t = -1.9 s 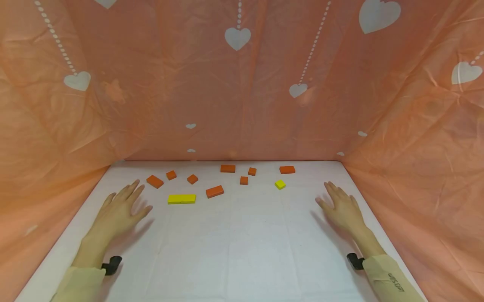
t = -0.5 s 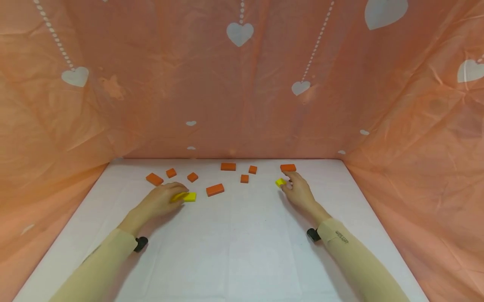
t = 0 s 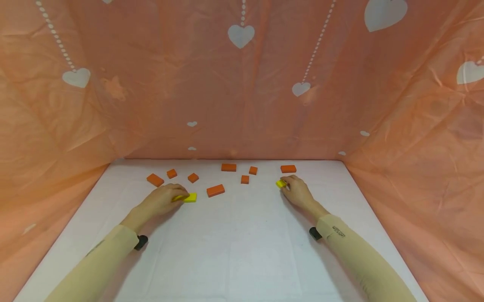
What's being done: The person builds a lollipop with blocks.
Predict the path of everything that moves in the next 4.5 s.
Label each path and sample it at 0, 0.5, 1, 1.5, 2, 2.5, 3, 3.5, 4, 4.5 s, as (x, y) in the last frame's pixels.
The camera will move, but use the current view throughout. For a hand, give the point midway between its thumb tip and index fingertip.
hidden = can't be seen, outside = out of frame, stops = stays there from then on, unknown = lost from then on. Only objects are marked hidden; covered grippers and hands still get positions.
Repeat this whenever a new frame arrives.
long yellow block: (183, 198) (183, 198) (189, 197) (214, 205) (227, 221) (230, 227) (229, 229) (229, 232) stops
small yellow square block: (281, 183) (280, 183) (280, 184) (270, 187) (256, 194) (245, 198) (239, 202) (235, 206) (234, 210) (232, 213)
left hand: (182, 200) (182, 201) (189, 200) (214, 206) (228, 220) (231, 224) (228, 231) (227, 235) stops
right hand: (279, 184) (277, 185) (278, 185) (267, 188) (253, 196) (242, 200) (237, 202) (234, 206) (232, 210) (230, 212)

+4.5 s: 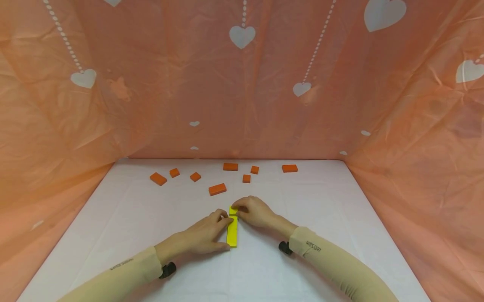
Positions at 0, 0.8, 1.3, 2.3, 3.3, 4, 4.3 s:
right hand: (232, 210) (233, 210) (233, 211) (232, 206) (218, 188) (218, 189) (223, 189)

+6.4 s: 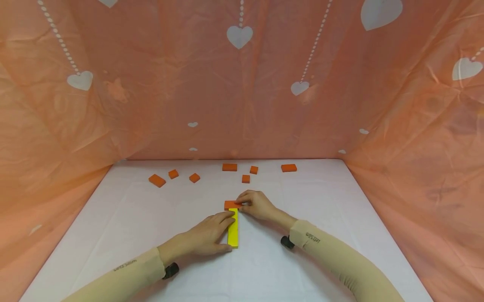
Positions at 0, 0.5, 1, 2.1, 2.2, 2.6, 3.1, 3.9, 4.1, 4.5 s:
small orange square block: (194, 178) (194, 178) (194, 178) (194, 178) (194, 178) (194, 178) (194, 178) (212, 180) (221, 185) (227, 194)
right hand: (234, 206) (234, 206) (233, 214) stops

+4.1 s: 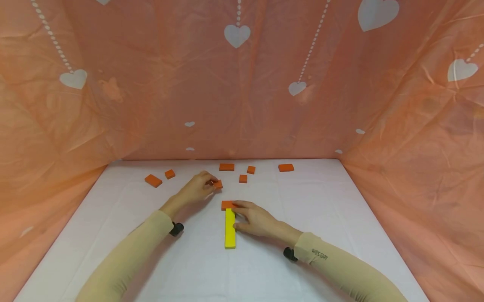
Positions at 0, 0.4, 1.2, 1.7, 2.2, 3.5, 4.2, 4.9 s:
small orange square block: (218, 185) (224, 194) stops
left hand: (214, 186) (221, 196) (223, 197) (223, 198) (223, 198) (226, 211) (230, 220) unknown

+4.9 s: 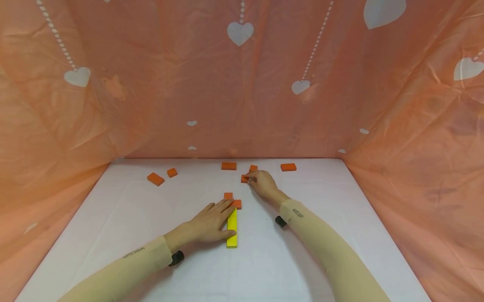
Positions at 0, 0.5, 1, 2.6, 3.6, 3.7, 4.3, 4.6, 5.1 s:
small orange square block: (245, 179) (243, 184) (240, 192) (236, 195) stops
right hand: (243, 179) (243, 184) (240, 193) (235, 196) (235, 198) (233, 202) (232, 209) stops

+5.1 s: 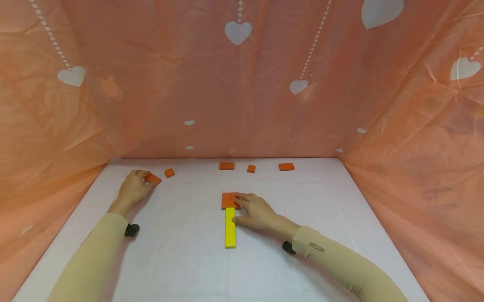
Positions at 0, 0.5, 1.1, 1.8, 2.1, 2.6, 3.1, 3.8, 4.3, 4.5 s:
orange rectangular block: (153, 179) (153, 179) (173, 175) (208, 184) (214, 191) (217, 193) stops
left hand: (149, 179) (149, 180) (168, 177) (204, 187) (210, 194) (213, 195) stops

